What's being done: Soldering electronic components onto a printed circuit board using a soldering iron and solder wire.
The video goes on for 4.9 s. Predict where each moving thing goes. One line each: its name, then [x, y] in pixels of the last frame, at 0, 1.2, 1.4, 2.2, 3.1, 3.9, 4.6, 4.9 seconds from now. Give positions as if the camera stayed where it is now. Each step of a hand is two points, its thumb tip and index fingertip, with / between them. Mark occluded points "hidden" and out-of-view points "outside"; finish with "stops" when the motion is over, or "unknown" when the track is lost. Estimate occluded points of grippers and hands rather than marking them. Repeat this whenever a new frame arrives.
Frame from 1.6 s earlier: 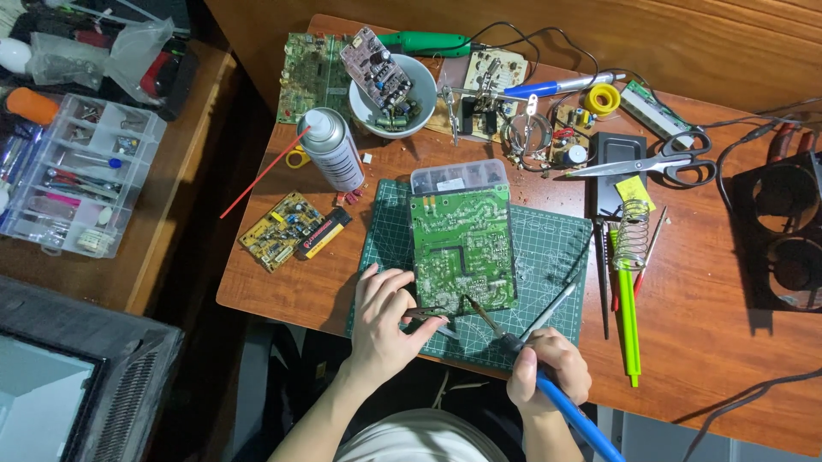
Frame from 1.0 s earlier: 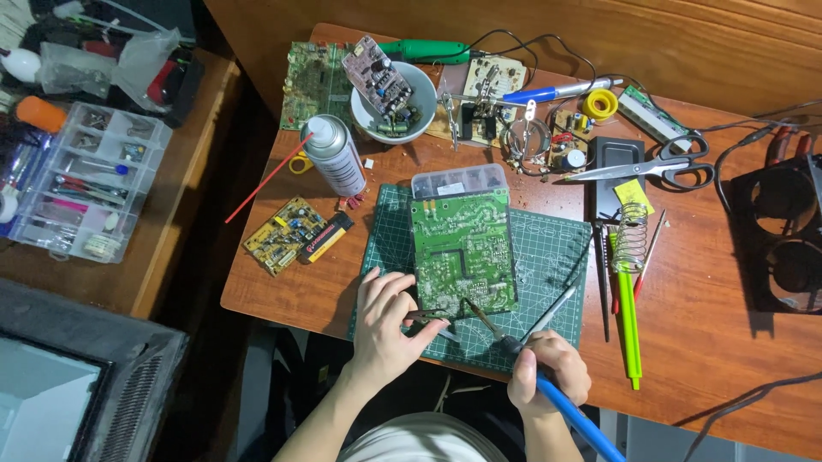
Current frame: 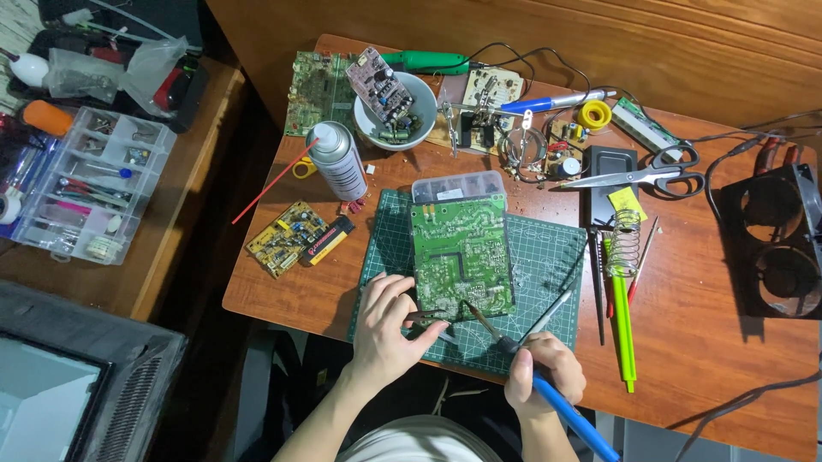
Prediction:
blue-handled soldering iron: [541, 384] [542, 384] [543, 385] [541, 382] [540, 389] [576, 346] [568, 343] [551, 362]
black tweezers: [417, 316] [419, 310] [419, 310] [410, 311] [401, 318] [404, 311] [409, 301] [402, 300]
left hand: [446, 322]/[410, 318] [444, 318]/[410, 320] [445, 319]/[411, 322] [443, 316]/[407, 317] [425, 314]/[398, 328] [410, 318]/[406, 307] [409, 310]/[411, 296] [405, 308]/[407, 296]
right hand: [527, 349]/[526, 361] [530, 355]/[529, 364] [530, 354]/[529, 365] [526, 350]/[527, 362] [529, 358]/[527, 369] [567, 331]/[582, 319] [552, 327]/[557, 317] [536, 347]/[534, 336]

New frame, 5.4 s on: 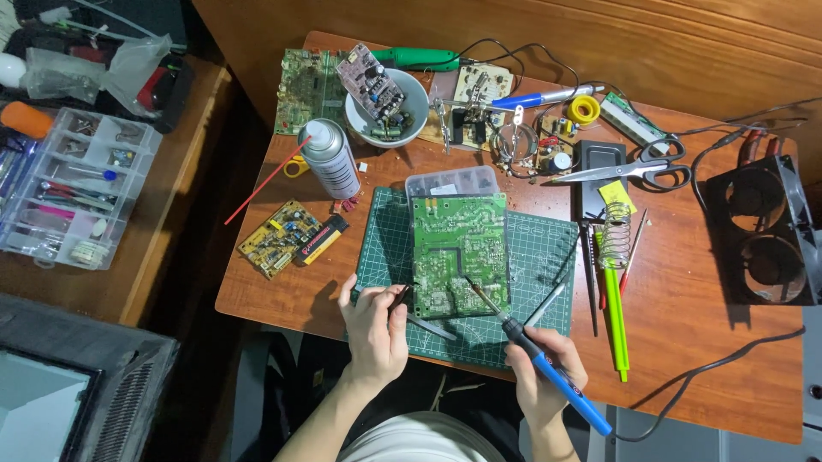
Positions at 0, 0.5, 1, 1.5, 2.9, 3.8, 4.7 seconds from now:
blue-handled soldering iron: [539, 359] [538, 368] [543, 373] [543, 374] [555, 375] [563, 365] [519, 356]
black tweezers: [398, 298] [411, 298] [414, 295] [418, 300] [407, 297] [432, 310] hidden
left hand: [399, 306]/[402, 298] [402, 305]/[411, 288] [413, 303]/[406, 283] [429, 307]/[409, 289] [394, 312]/[401, 288] [453, 314]/[437, 294] [401, 309]/[419, 297]
right hand: [512, 344]/[530, 330] [519, 347]/[527, 342] [527, 352]/[536, 349] [526, 350]/[533, 350] [546, 371]/[555, 354] [546, 348]/[560, 340] [499, 338]/[509, 326]

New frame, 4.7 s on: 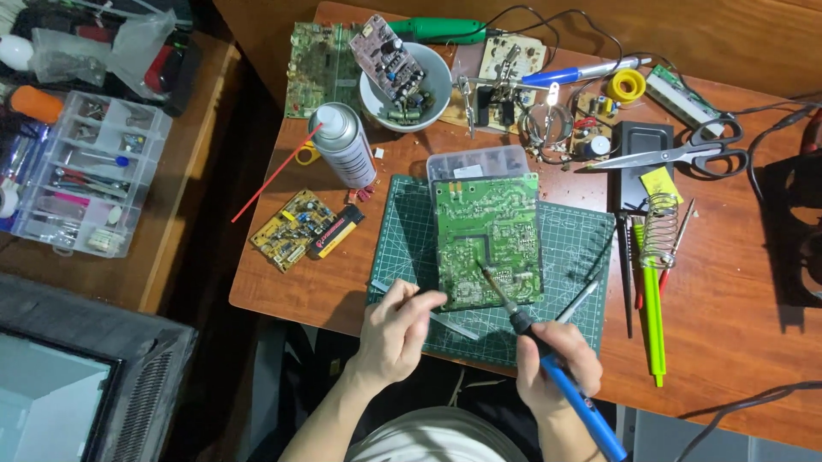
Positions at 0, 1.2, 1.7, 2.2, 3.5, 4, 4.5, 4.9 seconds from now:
blue-handled soldering iron: [550, 363] [615, 363] [662, 364] [666, 312] [663, 300] stops
black tweezers: hidden [427, 313] [427, 302] hidden hidden [417, 269] stops
silver craft knife: [570, 309] [570, 309] [570, 309] [570, 309] [551, 324] [565, 290] [539, 361] [539, 399]
grey ribbon cable strip: [433, 316] [433, 316] [433, 316] [433, 316] [430, 317] [431, 335] stops
left hand: [422, 310]/[441, 297] [459, 311]/[438, 288] [451, 301]/[441, 282] [433, 268]/[428, 244] [462, 335]/[465, 329] [466, 335]/[463, 336] [468, 322]/[473, 323] [478, 331]/[478, 326]
right hand: [527, 343]/[539, 330] [609, 354]/[602, 326] [657, 356]/[661, 328] [645, 299]/[685, 279] [550, 293]/[558, 304] [564, 301]/[574, 308] [549, 358]/[531, 334] [533, 374]/[510, 380]

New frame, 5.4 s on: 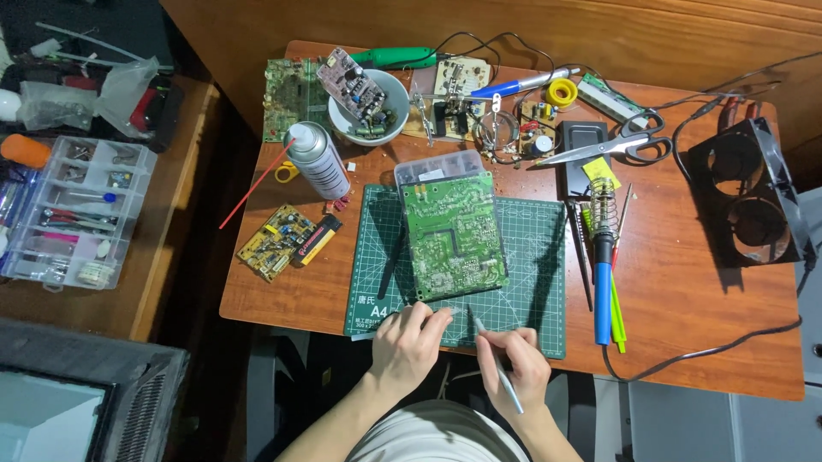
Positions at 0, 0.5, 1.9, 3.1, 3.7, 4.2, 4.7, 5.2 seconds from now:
silver craft knife: [497, 363] [483, 371] [477, 364] [493, 366] [491, 367] [515, 366] [516, 366] [506, 377]
right hand: [480, 339]/[480, 343] [471, 345]/[478, 361] [463, 342]/[469, 353] [479, 343]/[492, 362] [476, 344]/[485, 362] [503, 341]/[509, 355] [501, 344]/[510, 349] [489, 357]/[501, 369]

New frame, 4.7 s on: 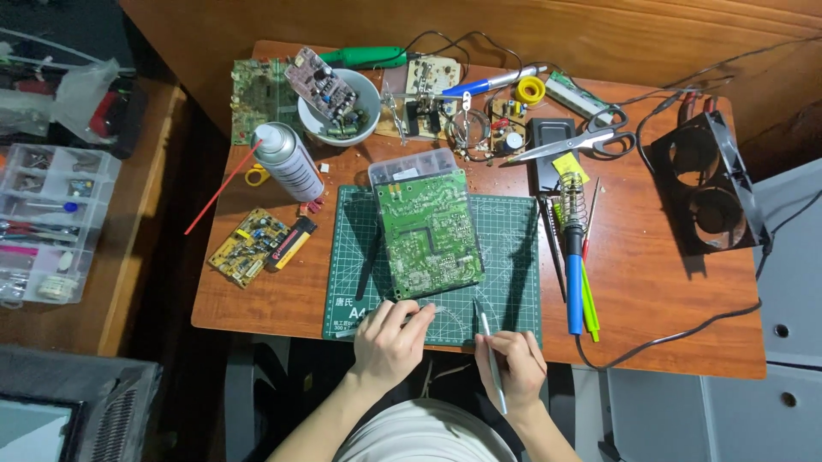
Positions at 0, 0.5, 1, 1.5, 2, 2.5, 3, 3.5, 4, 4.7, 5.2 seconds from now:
silver craft knife: [492, 358] [483, 368] [468, 370] [466, 367] [464, 367] [461, 364] [469, 360] [468, 359] [483, 362] [493, 359] [497, 359]
grey ribbon cable strip: [388, 322] [389, 321] [391, 328] [391, 325] [391, 325] [391, 327] [387, 329] [387, 329] [398, 329] [404, 327] [397, 323]
left hand: [430, 308]/[431, 308] [433, 311]/[432, 308] [437, 318]/[432, 310] [437, 319]/[432, 318] [437, 318]/[432, 321] [435, 324]/[434, 322] [429, 319]/[427, 323] [427, 318]/[423, 316] [442, 318]/[439, 318] [451, 314]/[448, 313] [442, 309]/[439, 308]
right hand: [478, 338]/[488, 342] [467, 351]/[479, 363] [453, 349]/[462, 366] [452, 350]/[461, 363] [448, 344]/[460, 359] [447, 337]/[458, 357] [453, 341]/[461, 348] [448, 347]/[458, 344] [471, 341]/[476, 357] [483, 335]/[482, 352] [489, 336]/[487, 352]

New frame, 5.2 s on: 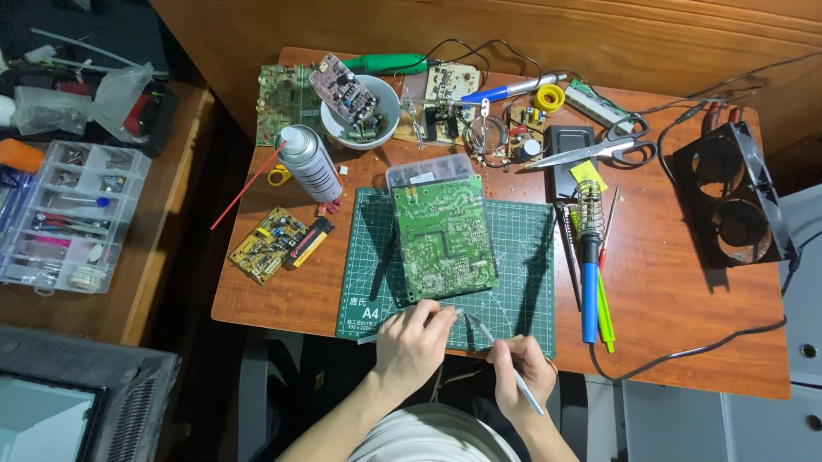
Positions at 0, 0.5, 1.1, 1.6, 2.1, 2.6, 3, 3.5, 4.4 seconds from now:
silver craft knife: [509, 366] [500, 369] [499, 366] [488, 368] [500, 364] [495, 365] [497, 366] [495, 365] [483, 374]
right hand: [501, 342]/[498, 359] [488, 348]/[487, 362] [487, 346]/[488, 354] [470, 348]/[480, 357] [483, 340]/[495, 355] [478, 340]/[489, 357] [481, 342]/[491, 358] [479, 341]/[488, 356] [466, 347]/[475, 364]

